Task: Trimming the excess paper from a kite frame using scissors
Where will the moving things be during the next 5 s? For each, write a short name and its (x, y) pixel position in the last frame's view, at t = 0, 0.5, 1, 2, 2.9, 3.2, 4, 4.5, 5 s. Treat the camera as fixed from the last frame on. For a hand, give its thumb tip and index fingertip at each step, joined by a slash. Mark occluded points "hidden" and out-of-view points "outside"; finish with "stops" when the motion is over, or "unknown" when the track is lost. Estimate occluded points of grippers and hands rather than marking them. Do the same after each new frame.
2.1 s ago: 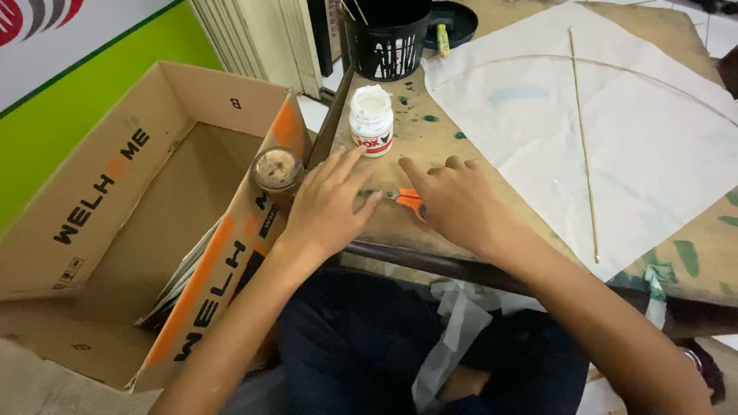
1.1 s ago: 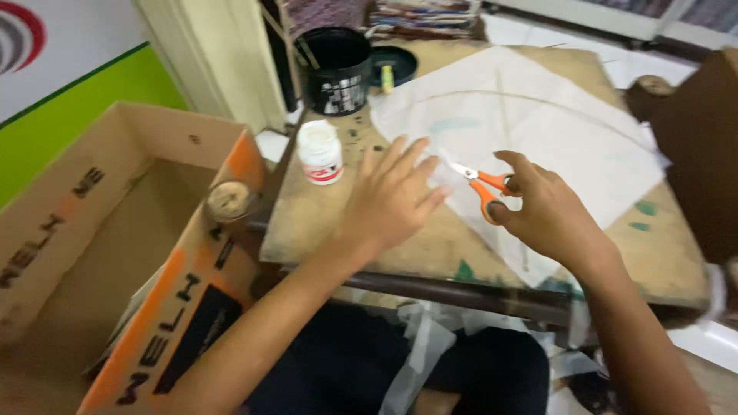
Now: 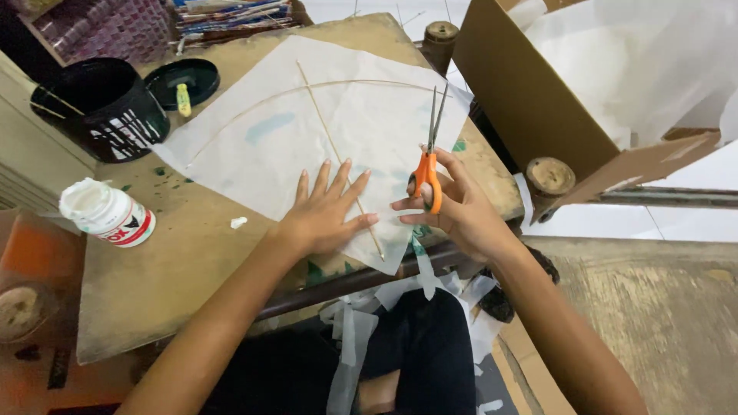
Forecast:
orange-handled scissors: (429, 159) (449, 171) (486, 231) (495, 319) (451, 346) (447, 331) stops
white paper kite with bamboo frame: (329, 141) (339, 157) (353, 162) (352, 167) (359, 167) (358, 169) (357, 166) stops
left hand: (375, 215)/(367, 175) (401, 250)/(391, 200) (427, 259)/(435, 214) (430, 249)/(438, 215) (433, 266)/(445, 241) (430, 263)/(442, 241) (436, 255)/(439, 222) (433, 259)/(434, 224) (432, 261)/(434, 224)
right hand: (422, 185)/(423, 148) (440, 203)/(448, 152) (483, 275)/(464, 216) (515, 369)/(451, 295) (458, 391)/(419, 344) (443, 365)/(416, 336) (444, 368)/(415, 339) (448, 378)/(413, 345) (447, 368)/(417, 346)

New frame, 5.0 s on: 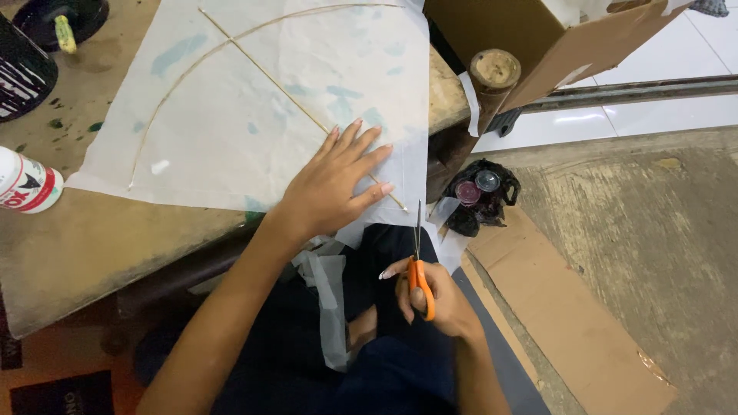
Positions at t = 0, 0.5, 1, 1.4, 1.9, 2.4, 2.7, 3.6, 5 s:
right hand: (416, 294)/(388, 280) (410, 293)/(388, 281) (403, 294)/(387, 282) (406, 294)/(391, 283) (419, 289)/(387, 283) (419, 284)/(383, 277) (418, 285)/(384, 276) (407, 284)/(388, 278) (399, 280)/(386, 273)

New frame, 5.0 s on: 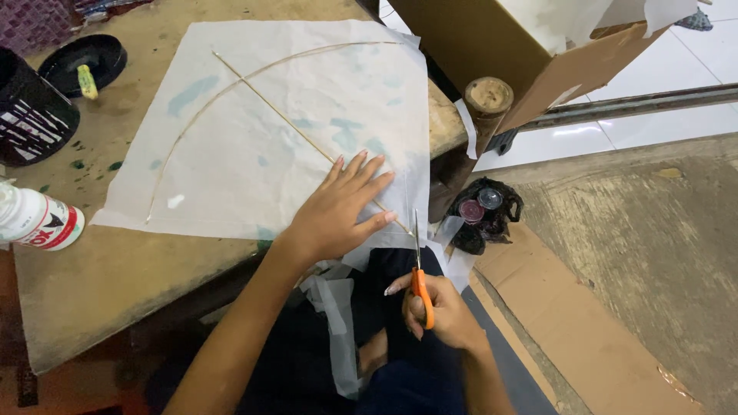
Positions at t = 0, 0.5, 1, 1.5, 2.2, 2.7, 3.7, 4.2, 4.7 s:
right hand: (405, 300)/(392, 294) (420, 294)/(387, 288) (407, 296)/(390, 288) (411, 294)/(390, 289) (409, 298)/(390, 292) (423, 293)/(389, 292) (403, 288)/(390, 290) (414, 296)/(385, 292) (405, 293)/(387, 292)

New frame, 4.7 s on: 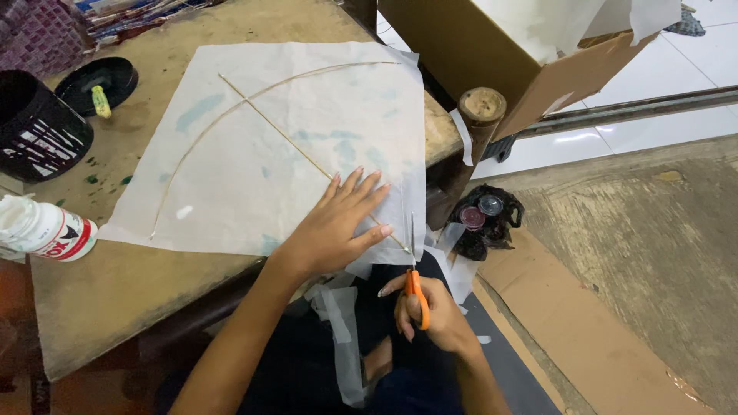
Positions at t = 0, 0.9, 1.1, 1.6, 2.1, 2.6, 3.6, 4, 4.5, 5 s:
orange-handled scissors: (413, 272) (416, 279) (418, 281) (415, 281) (415, 281) (414, 281) (417, 283) (419, 286) (417, 281) (416, 279)
left hand: (387, 229)/(387, 186) (393, 214)/(393, 167) (388, 216)/(387, 167) stops
right hand: (402, 295)/(386, 296) (412, 305)/(386, 303) (411, 307)/(388, 305) (405, 305)/(387, 306) stops

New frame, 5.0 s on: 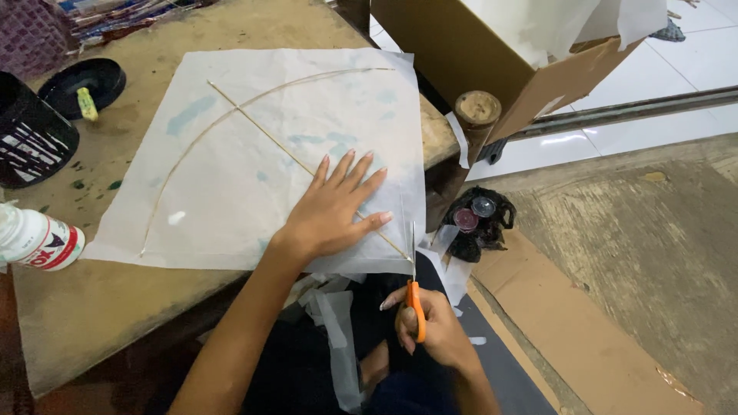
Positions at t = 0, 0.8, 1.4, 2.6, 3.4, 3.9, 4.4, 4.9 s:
right hand: (402, 313)/(387, 310) (405, 304)/(386, 304) (422, 306)/(384, 304) (406, 298)/(388, 302) (406, 305)/(390, 307) (414, 302)/(390, 307) (405, 300)/(391, 308) (406, 306)/(391, 311)

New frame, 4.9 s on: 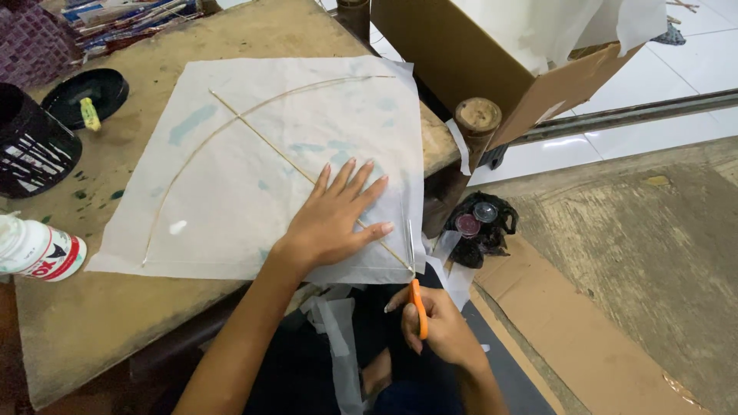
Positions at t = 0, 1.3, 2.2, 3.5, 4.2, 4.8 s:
white paper kite with bamboo frame: (285, 166) (287, 164) (270, 178) stops
left hand: (388, 226)/(383, 177) (389, 227)/(384, 178) (384, 243)/(377, 185) (360, 215)/(359, 174) (358, 216)/(364, 178) (366, 226)/(365, 184)

